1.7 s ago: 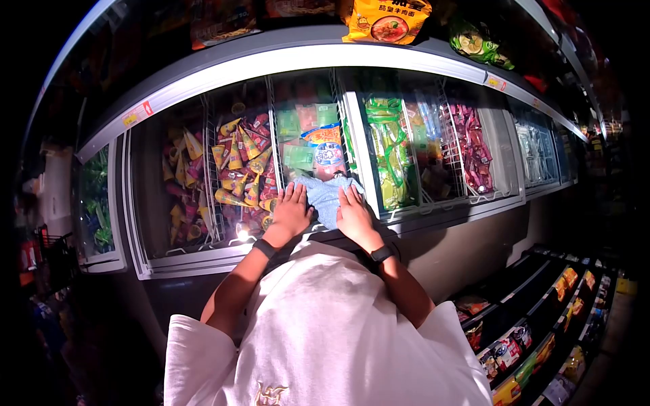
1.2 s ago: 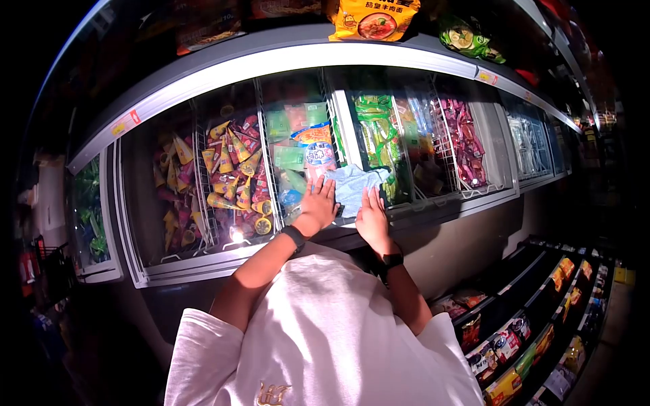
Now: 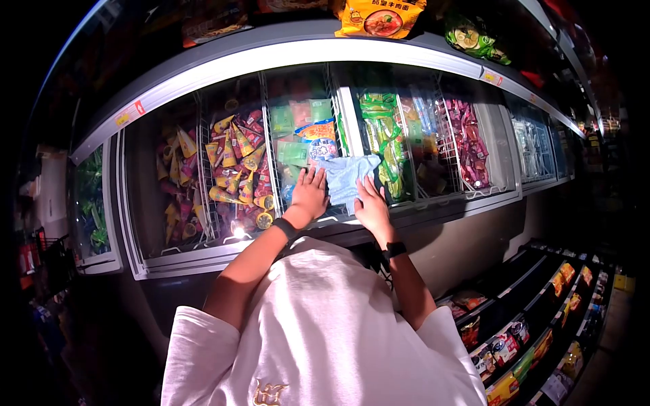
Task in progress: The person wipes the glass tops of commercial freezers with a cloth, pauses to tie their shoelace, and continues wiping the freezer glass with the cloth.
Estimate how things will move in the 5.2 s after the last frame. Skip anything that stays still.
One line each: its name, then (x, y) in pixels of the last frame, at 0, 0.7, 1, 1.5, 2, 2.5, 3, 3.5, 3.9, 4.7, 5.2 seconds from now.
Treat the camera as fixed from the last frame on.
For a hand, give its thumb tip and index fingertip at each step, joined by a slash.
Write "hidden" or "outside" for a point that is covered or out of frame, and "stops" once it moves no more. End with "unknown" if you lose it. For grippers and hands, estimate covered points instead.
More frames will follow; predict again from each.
light blue cleaning cloth: (345, 179) (343, 182) (345, 183) (341, 191) (338, 191) (376, 202) (434, 225) (452, 216) (481, 209) (518, 196) (526, 188)
left hand: (327, 198)/(322, 173) (316, 204)/(318, 179) (319, 201)/(318, 176) (312, 208)/(313, 181) (313, 209)/(315, 182) (350, 226)/(360, 200) (421, 245)/(430, 224) (434, 236)/(446, 219) (471, 225)/(478, 213) (512, 208)/(519, 198) (517, 204)/(521, 192)
right hand: (356, 200)/(359, 179) (360, 203)/(359, 183) (366, 192)/(368, 174) (367, 209)/(365, 189) (352, 210)/(352, 192) (382, 228)/(388, 212) (427, 254)/(433, 243) (441, 233)/(437, 225) (471, 221)/(470, 214) (516, 200)/(514, 200) (530, 193)/(528, 192)

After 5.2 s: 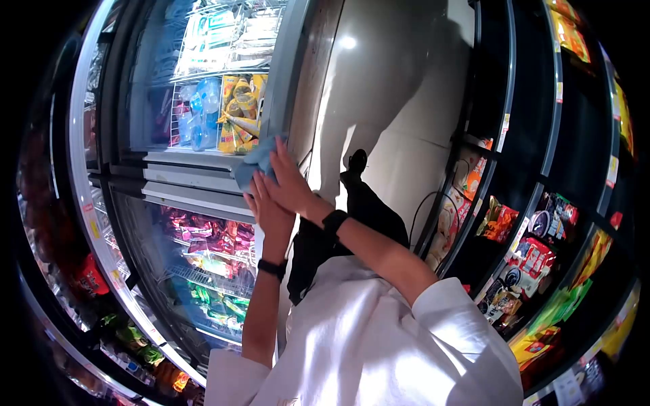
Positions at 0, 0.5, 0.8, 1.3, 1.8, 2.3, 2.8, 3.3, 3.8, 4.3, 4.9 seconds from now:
light blue cleaning cloth: (259, 164) (289, 18) outside (280, 14) hidden hidden hidden hidden hidden hidden hidden
left hand: (289, 195)/(267, 174) (305, 39)/(281, 26) outside (261, 36)/(247, 25) (393, 38)/(393, 38) (394, 70)/(392, 73) (400, 70)/(399, 70) (398, 69)/(398, 71) (396, 68)/(393, 70) (394, 66)/(393, 68) (399, 68)/(396, 71)
right hand: (264, 177)/(270, 152) (295, 24)/(305, 17) outside (362, 11)/(356, 12) (413, 61)/(413, 64) (395, 71)/(400, 75) (405, 66)/(405, 66) (404, 59)/(403, 58) (397, 70)/(398, 70) stops

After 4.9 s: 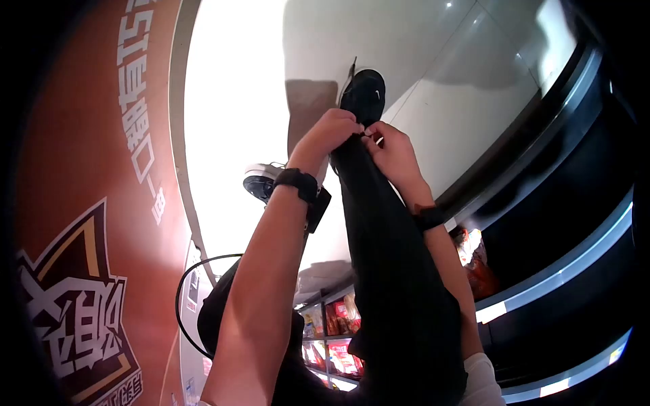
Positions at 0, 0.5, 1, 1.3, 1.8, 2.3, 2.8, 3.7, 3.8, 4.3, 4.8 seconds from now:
left hand: (364, 129)/(354, 134) (347, 114)/(340, 125) (341, 115)/(336, 127) (323, 156)/(319, 145) outside unknown
right hand: (365, 139)/(369, 137) (366, 141)/(377, 144) (378, 140)/(382, 147) (388, 174)/(388, 181) (449, 343)/(440, 334) unknown

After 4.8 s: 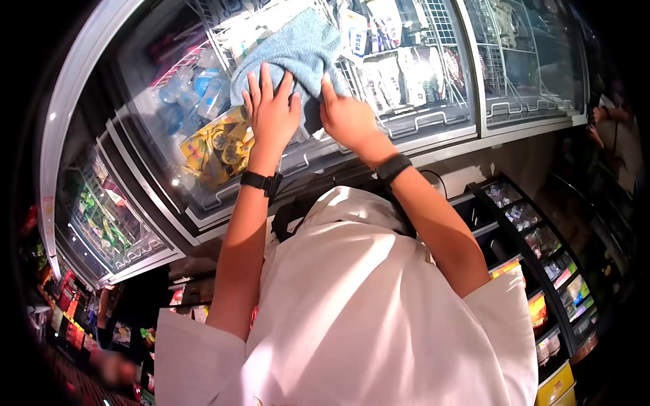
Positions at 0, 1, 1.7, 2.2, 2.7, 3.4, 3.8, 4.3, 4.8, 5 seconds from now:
light blue cleaning cloth: (292, 61) (273, 123) (300, 105) (312, 95) (306, 69) (391, 132) (464, 136) (516, 120) (544, 111) (554, 108)
left hand: (296, 94)/(291, 72) (288, 174)/(286, 156) (294, 167)/(293, 140) unknown
right hand: (325, 107)/(327, 77) (308, 147)/(314, 146) (374, 98)/(382, 103) (334, 127)/(338, 97) (331, 94)/(325, 68) (407, 180)/(405, 172) (458, 178)/(474, 163) (508, 146)/(522, 139) (545, 130)/(552, 125) (557, 129)/(562, 124)

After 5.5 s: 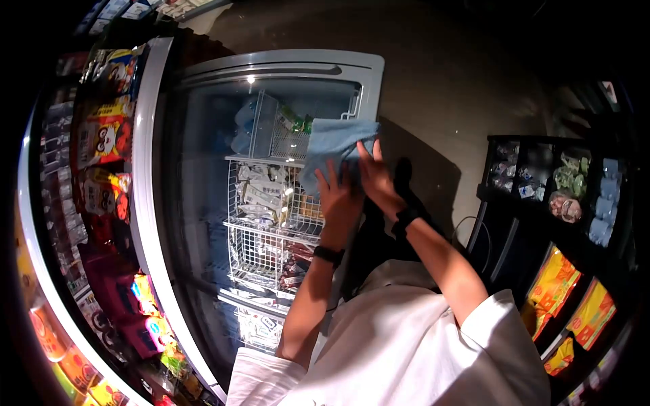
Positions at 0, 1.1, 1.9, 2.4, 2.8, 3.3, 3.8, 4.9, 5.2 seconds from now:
light blue cleaning cloth: (338, 148) (336, 121) (326, 143) (332, 143) (332, 147) (327, 150) (321, 149) stops
left hand: (357, 185)/(345, 165) (368, 143)/(344, 136) (361, 150)/(336, 150) (363, 153)/(340, 155) (368, 157)/(346, 158) (368, 162)/(345, 159) (362, 158)/(341, 158) (360, 159)/(339, 158) (357, 160)/(335, 155)
right hand: (362, 161)/(358, 142) (358, 123)/(342, 115) (349, 138)/(331, 132) (349, 133)/(335, 130) (364, 131)/(348, 132) (367, 133)/(350, 135) (361, 138)/(342, 137) (354, 140)/(336, 138) (347, 127)/(331, 127)

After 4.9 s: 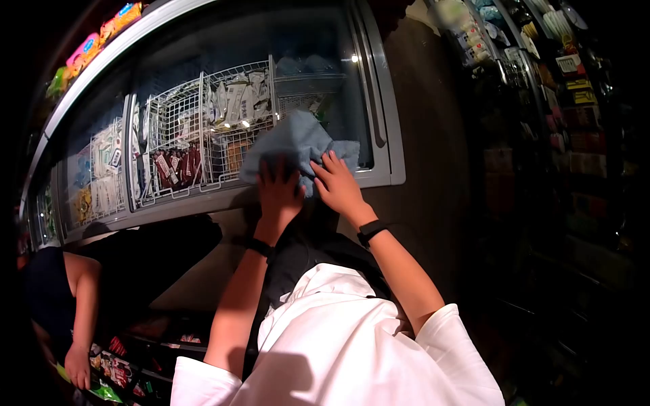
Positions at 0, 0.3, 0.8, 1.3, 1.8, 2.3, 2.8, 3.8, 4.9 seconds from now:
light blue cleaning cloth: (299, 148) (303, 149) (303, 151) (302, 152) (305, 122) (321, 134) (375, 118) (374, 97) (381, 79)
left hand: (301, 189)/(295, 170) (299, 187)/(297, 165) (304, 189)/(298, 167) (297, 186)/(296, 166) (293, 142)/(297, 124) (311, 178)/(310, 160) (364, 142)/(369, 116) (368, 114)/(365, 95) (368, 113)/(374, 96)
right hand: (318, 179)/(315, 162) (328, 169)/(324, 154) (333, 181)/(325, 164) (327, 182)/(321, 167) (322, 143)/(322, 130) (326, 169)/(323, 159) (392, 149)/(400, 135) (389, 119)/(392, 106) (383, 91)/(385, 82)

